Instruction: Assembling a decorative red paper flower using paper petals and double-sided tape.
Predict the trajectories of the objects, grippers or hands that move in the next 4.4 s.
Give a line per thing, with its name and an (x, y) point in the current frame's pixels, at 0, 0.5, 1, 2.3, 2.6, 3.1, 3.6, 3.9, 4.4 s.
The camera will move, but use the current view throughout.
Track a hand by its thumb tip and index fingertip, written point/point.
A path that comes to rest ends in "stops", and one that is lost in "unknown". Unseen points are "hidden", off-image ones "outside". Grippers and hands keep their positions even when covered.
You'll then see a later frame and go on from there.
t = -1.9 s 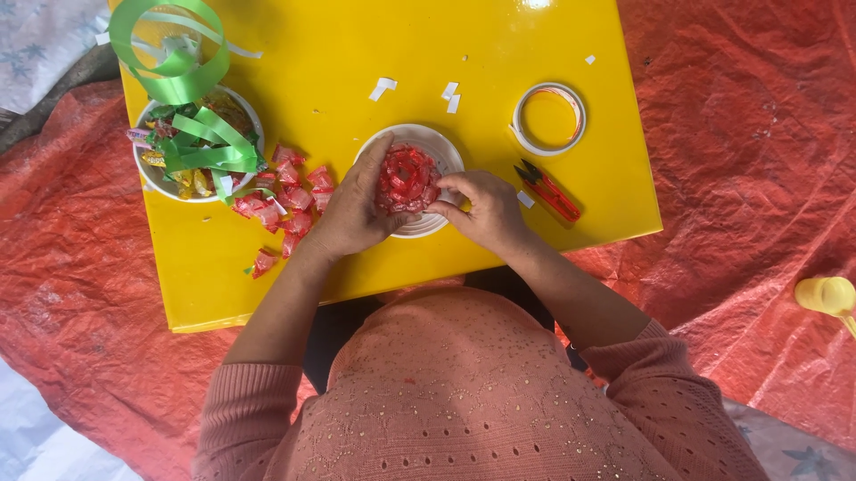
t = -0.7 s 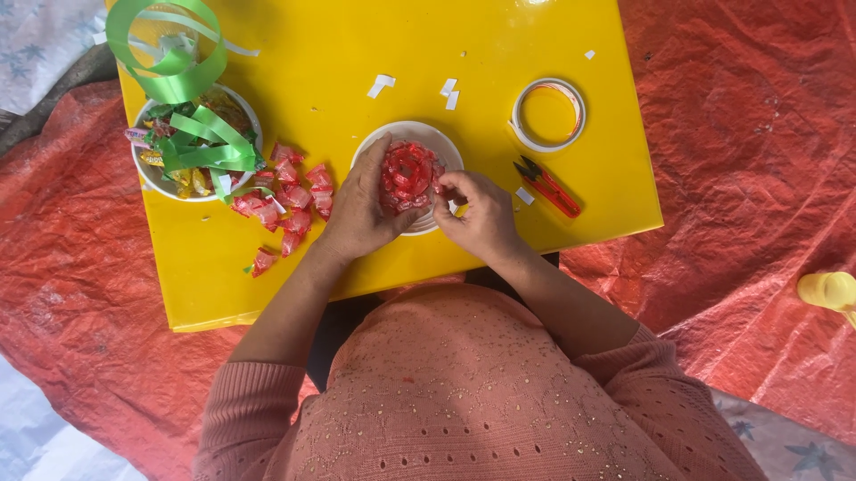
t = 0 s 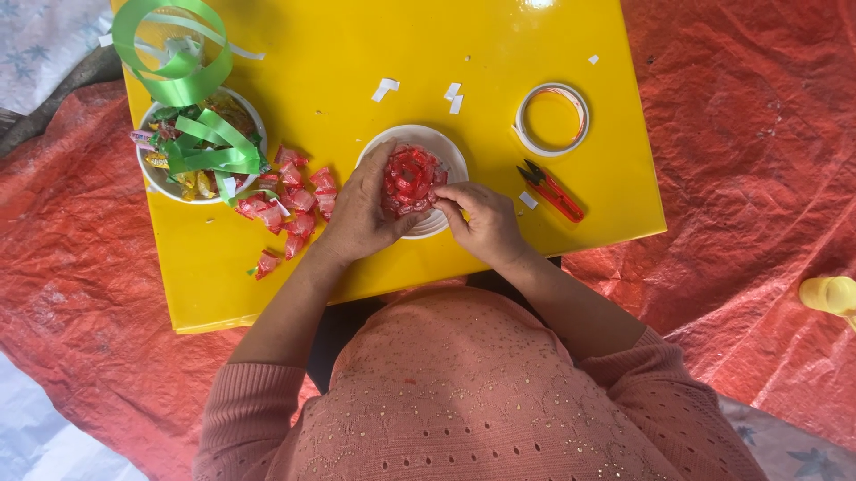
right hand: (442, 201)/(436, 191) (442, 204)/(438, 198) (429, 212)/(422, 198) (443, 205)/(445, 167) (446, 214)/(447, 187) (440, 218)/(443, 197) (438, 216)/(446, 198) (432, 231)/(449, 191) (430, 219)/(444, 187)

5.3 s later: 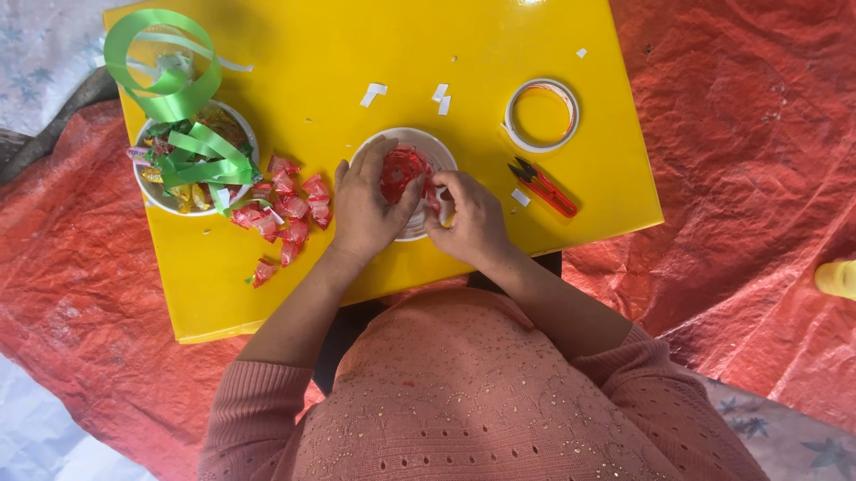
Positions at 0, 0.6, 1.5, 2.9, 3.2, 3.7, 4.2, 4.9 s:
left hand: (415, 184)/(396, 144) (422, 195)/(398, 143) (417, 197)/(396, 143) (417, 200)/(393, 145) (416, 199)/(394, 145) (417, 199)/(395, 145) (413, 213)/(393, 136) (395, 218)/(393, 137)
right hand: (433, 211)/(435, 180) (436, 208)/(438, 178) (434, 206)/(435, 175) (440, 199)/(440, 169) (443, 200)/(446, 170) (441, 199)/(445, 170) (431, 206)/(431, 183) (424, 218)/(425, 195)

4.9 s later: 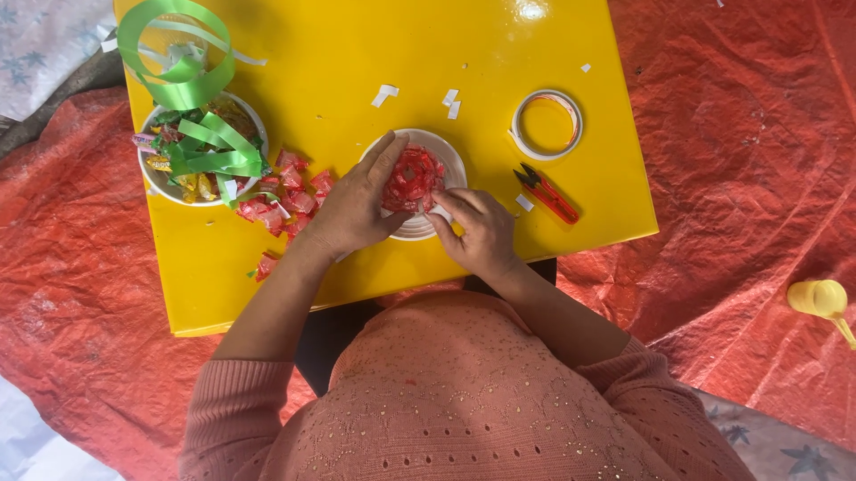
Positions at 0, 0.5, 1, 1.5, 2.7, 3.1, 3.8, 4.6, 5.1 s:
red layered paper flower: (413, 180) (416, 179) (419, 178) (424, 178) (403, 175) (400, 177) (405, 173) (375, 179) (375, 179)
left hand: (403, 217)/(406, 137) (405, 216)/(409, 140) (410, 218)/(400, 137) (414, 224)/(399, 138) (396, 226)/(375, 127) (404, 215)/(391, 130) (410, 209)/(402, 138) (380, 227)/(364, 106) (325, 236)/(324, 237)
right hand: (432, 218)/(434, 195) (430, 211)/(431, 202) (452, 209)/(453, 195) (449, 200)/(450, 183) (425, 236)/(425, 118) (418, 223)/(422, 114) (415, 220)/(425, 119) (429, 229)/(444, 132) (440, 218)/(454, 173)

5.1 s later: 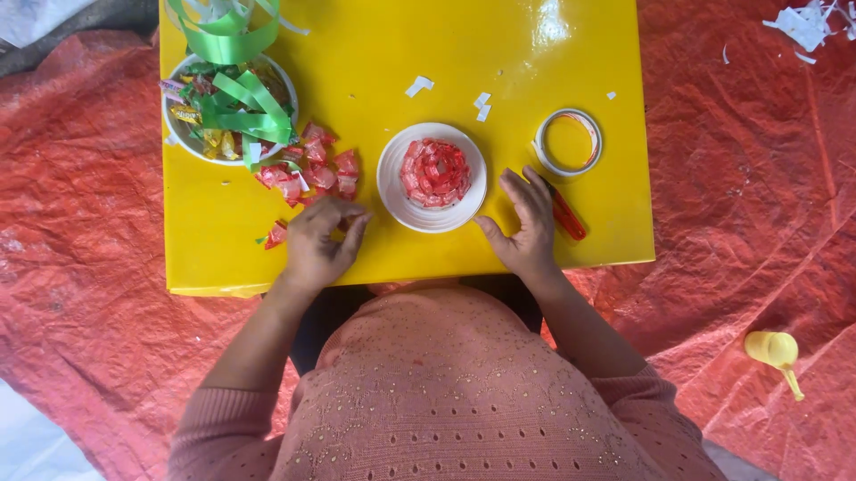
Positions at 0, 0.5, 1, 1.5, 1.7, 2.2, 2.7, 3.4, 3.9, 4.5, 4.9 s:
red paper petal: (276, 235) (276, 235) hidden hidden hidden hidden hidden hidden (362, 229) (363, 213) (375, 215)
left hand: (366, 216)/(365, 217) (338, 209)/(340, 215) (309, 205)/(311, 205) (307, 220)/(268, 185) (294, 220)/(281, 207) (275, 218)/(267, 208) (276, 255)/(273, 244) (346, 236)/(334, 237) (378, 236)/(363, 209) (363, 222)/(362, 189) (381, 227)/(372, 207)
right hand: (477, 219)/(501, 178) (486, 207)/(503, 179) (491, 206)/(505, 183) (484, 206)/(498, 184) (484, 205)/(497, 184) (482, 212)/(496, 191) (493, 211)/(508, 195) (474, 216)/(485, 199) (469, 216)/(480, 198) stops

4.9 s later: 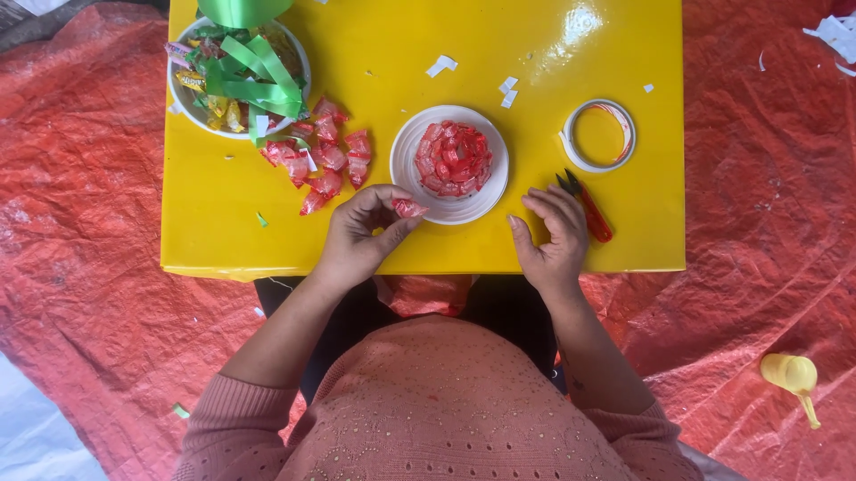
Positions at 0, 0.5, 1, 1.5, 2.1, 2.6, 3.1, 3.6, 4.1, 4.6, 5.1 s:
red paper petal: (408, 208) (409, 203) (399, 221) (387, 218) (399, 214) (441, 235) (437, 246) (442, 254) (444, 258) (450, 227) (473, 241)
white double-sided tape roll: (599, 135) (599, 135) (599, 135) (596, 142) (636, 115) (501, 257) (493, 259) (503, 270) (506, 265) (508, 258) (512, 262)
left hand: (418, 223)/(409, 201) (412, 216)/(416, 205) (396, 212)/(403, 215) (377, 209)/(381, 207) (383, 223)/(391, 199) (453, 258)/(445, 214) (451, 267)/(465, 239) (475, 265)/(471, 262) (483, 273)/(480, 259) (451, 243)/(460, 210) (467, 254)/(474, 225)
right hand: (510, 216)/(522, 199) (512, 216)/(523, 198) (511, 217)/(524, 201) (571, 181)/(591, 159) (619, 147)/(644, 119) (520, 257)/(517, 228) (488, 272)/(487, 242) (477, 269)/(484, 242) (487, 261)/(486, 248) (497, 254)/(499, 244) (487, 258)/(490, 246)

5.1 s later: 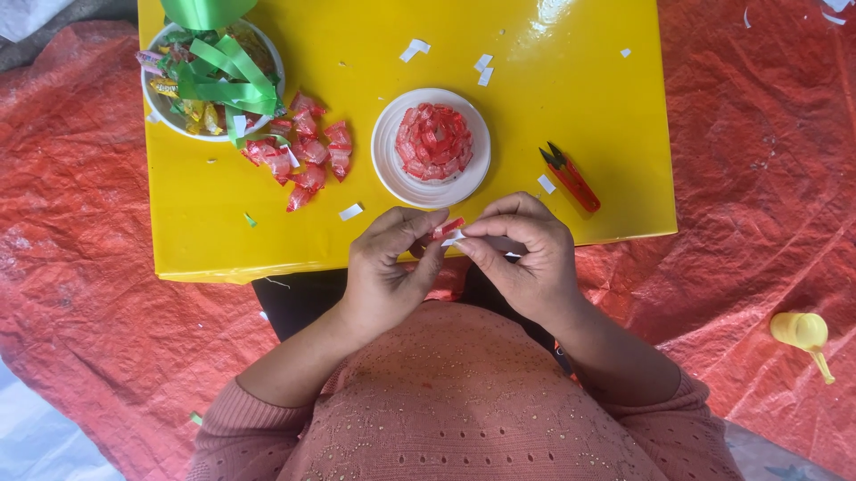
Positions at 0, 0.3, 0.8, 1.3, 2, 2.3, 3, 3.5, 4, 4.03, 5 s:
red paper petal: (448, 227) (453, 230) (455, 232) (453, 232) (449, 230) (450, 232) (452, 236) (453, 236) (451, 230) (452, 231) (449, 246)
white double-sided tape roll: (492, 244) (492, 246) (493, 245) (494, 246) (490, 250) (491, 252) (493, 253) (493, 252) (492, 257) (493, 257) (459, 283)
left hand: (445, 241)/(447, 211) (449, 246)/(452, 214) (447, 249)/(452, 219) (447, 248)/(453, 218) (434, 237)/(456, 226) (434, 239)/(458, 230) (447, 246)/(461, 237) (432, 242)/(458, 234) (450, 240)/(457, 230) (451, 242)/(457, 230) (449, 254)/(460, 254)
right hand: (464, 243)/(467, 230) (463, 243)/(467, 229) (464, 244)/(467, 231) (463, 244)/(467, 230) (462, 245)/(462, 230) (466, 246)/(467, 233) (465, 249)/(469, 236) (468, 247)/(467, 244) (469, 259)/(472, 226) (470, 259)/(473, 226) (565, 186)/(560, 175)

